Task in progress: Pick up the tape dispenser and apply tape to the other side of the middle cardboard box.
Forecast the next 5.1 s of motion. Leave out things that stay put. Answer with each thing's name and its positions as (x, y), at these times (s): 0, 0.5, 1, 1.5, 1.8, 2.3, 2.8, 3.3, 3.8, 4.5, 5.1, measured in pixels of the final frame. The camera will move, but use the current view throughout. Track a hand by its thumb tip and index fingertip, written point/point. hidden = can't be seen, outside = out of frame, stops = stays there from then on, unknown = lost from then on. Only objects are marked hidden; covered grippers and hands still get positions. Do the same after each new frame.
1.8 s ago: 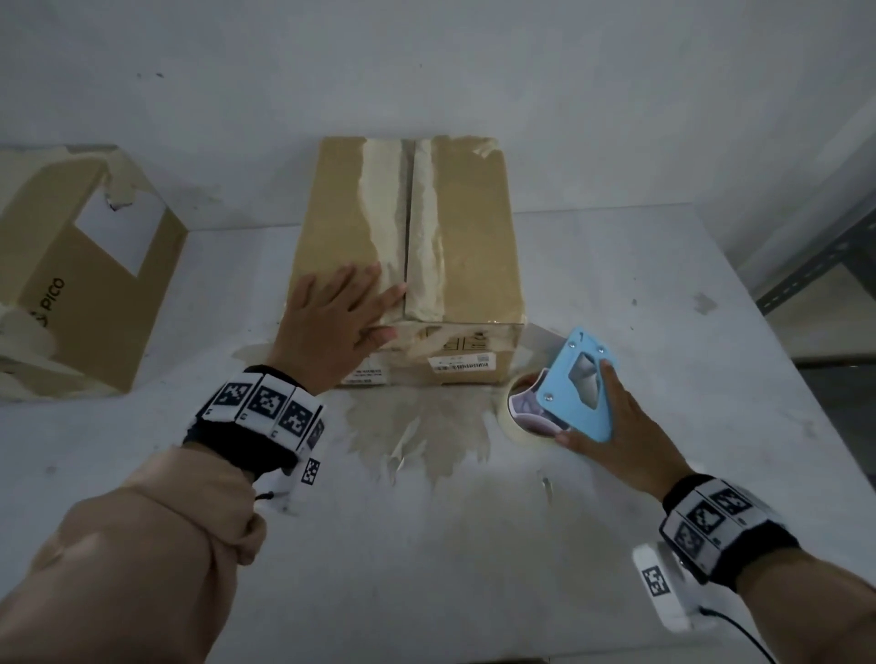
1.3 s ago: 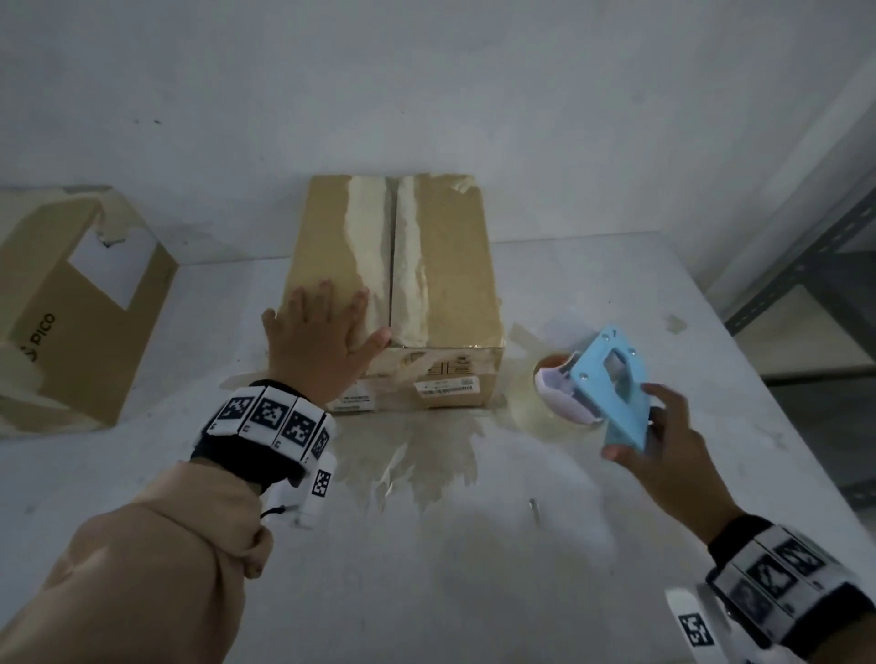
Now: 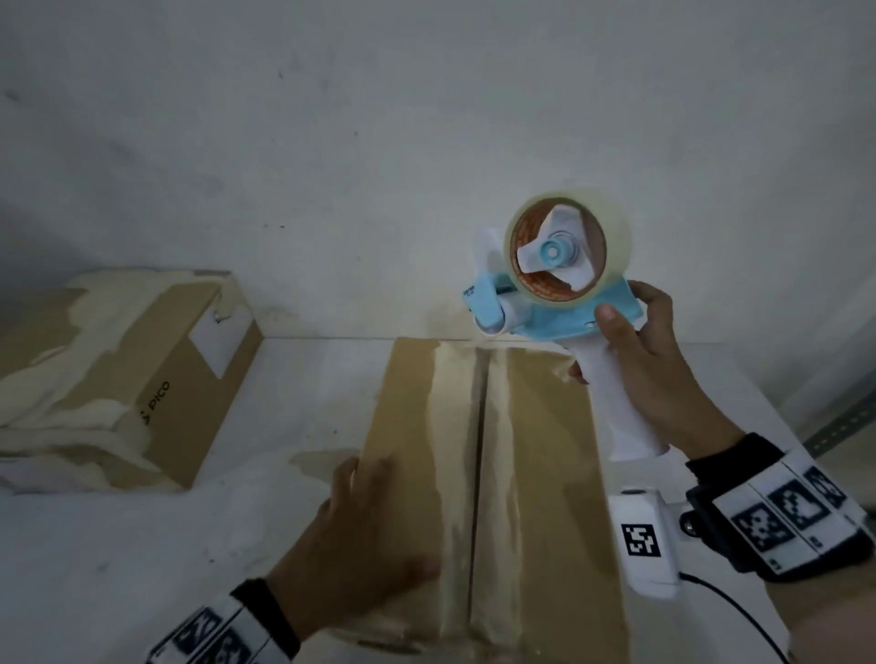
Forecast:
brown cardboard box with center seam: (482, 500) (499, 478) (499, 478) (499, 478) (499, 478) (499, 478) (499, 478) (499, 478) (499, 478) (475, 481) (449, 487)
blue tape dispenser with tape roll: (564, 290) (514, 296) (493, 280) (488, 276) (461, 271) (474, 268) (460, 285) (460, 290) (455, 285) (470, 294) (477, 296)
left hand: (443, 580)/(395, 449) (396, 356)/(399, 384) (427, 330)/(435, 346) (424, 334)/(432, 335) (410, 336)/(413, 337) (393, 326)/(390, 339) (388, 338)/(384, 343) (400, 359)/(398, 367) (391, 356)/(390, 383) (420, 358)/(390, 385) (437, 379)/(423, 339)
right hand: (613, 314)/(613, 290) (546, 336)/(564, 287) (527, 317)/(542, 275) (522, 314)/(538, 265) (506, 312)/(518, 246) (517, 312)/(522, 247) (496, 320)/(501, 263) (496, 324)/(499, 278) (497, 323)/(498, 266) (492, 340)/(513, 289) (500, 342)/(513, 291)

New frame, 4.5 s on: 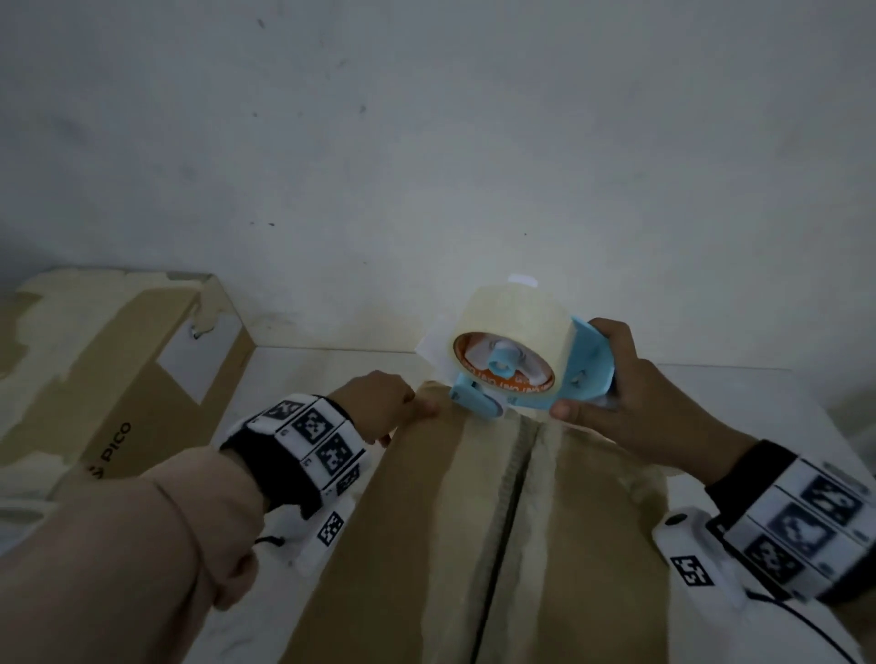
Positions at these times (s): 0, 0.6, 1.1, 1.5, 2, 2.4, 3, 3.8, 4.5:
brown cardboard box with center seam: (500, 541) (470, 551) (461, 563) (456, 565) (453, 567) (449, 586) (451, 601) (451, 605) (456, 610)
blue tape dispenser with tape roll: (520, 353) (523, 354) (564, 375) (633, 399) (631, 402) (724, 438) (841, 517) (791, 531) (811, 529)
left hand: (439, 403)/(402, 432) (461, 435)/(443, 376) (462, 438)/(445, 375) (467, 438)/(454, 382) (553, 486)/(531, 419) stops
right hand: (546, 413)/(571, 333) (557, 416)/(573, 339) (602, 442)/(617, 356) (666, 465)/(693, 375) (674, 475)/(686, 376) (796, 525)/(781, 408) outside (835, 621)/(859, 519) (856, 633)/(861, 530)

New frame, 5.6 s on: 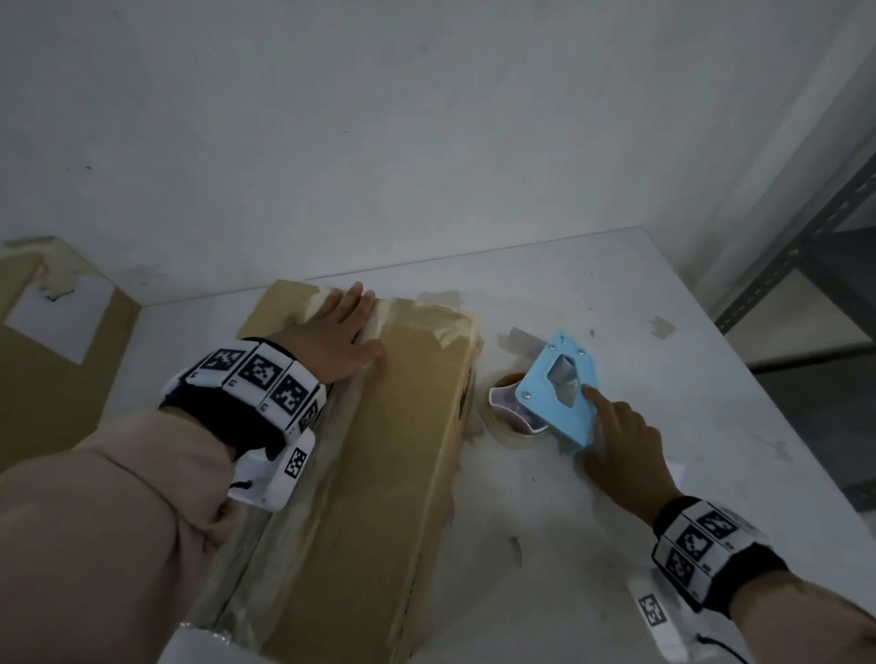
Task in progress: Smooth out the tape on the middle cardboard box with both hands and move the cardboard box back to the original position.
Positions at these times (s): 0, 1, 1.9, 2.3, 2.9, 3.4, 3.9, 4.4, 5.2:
brown cardboard box with center seam: (318, 465) (322, 450) (296, 423) (296, 423) (296, 423) (296, 423) (296, 423) (294, 431) (246, 482)
left hand: (382, 344)/(372, 296) (384, 346)/(375, 296) (367, 325)/(363, 323) (360, 309)/(349, 317) (295, 316)/(252, 332) (297, 318)/(301, 300) (294, 310)/(306, 265) (258, 346)/(256, 289) (244, 357)/(259, 314)
right hand: (580, 458)/(586, 395) (410, 351)/(486, 306) (367, 323)/(368, 293) (386, 329)/(416, 325) (430, 325)/(476, 306) (428, 321)/(426, 322) (419, 321)/(418, 301) (401, 336)/(408, 305) (336, 458)/(373, 360)

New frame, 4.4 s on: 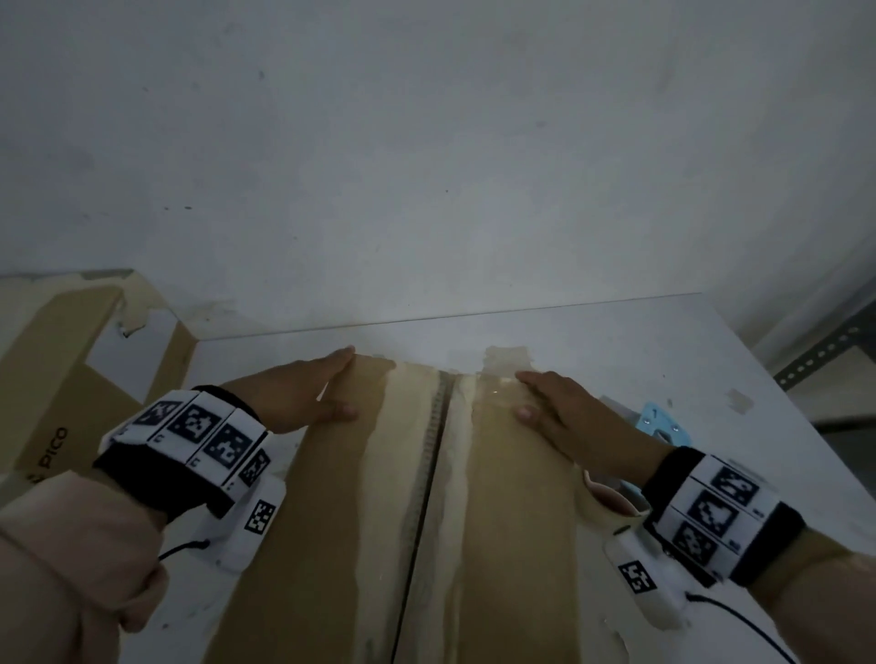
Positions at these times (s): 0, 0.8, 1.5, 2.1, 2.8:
brown cardboard box with center seam: (420, 513) (399, 584) (318, 491) (227, 464) (149, 398)
left hand: (361, 408)/(352, 343) (354, 423)/(362, 373) (351, 552)/(341, 444) (270, 493)/(277, 402) (195, 413)/(206, 362)
right hand: (514, 407)/(512, 371) (506, 565)/(502, 438) (406, 402)/(412, 354) (316, 478)/(362, 381) (244, 391)/(275, 336)

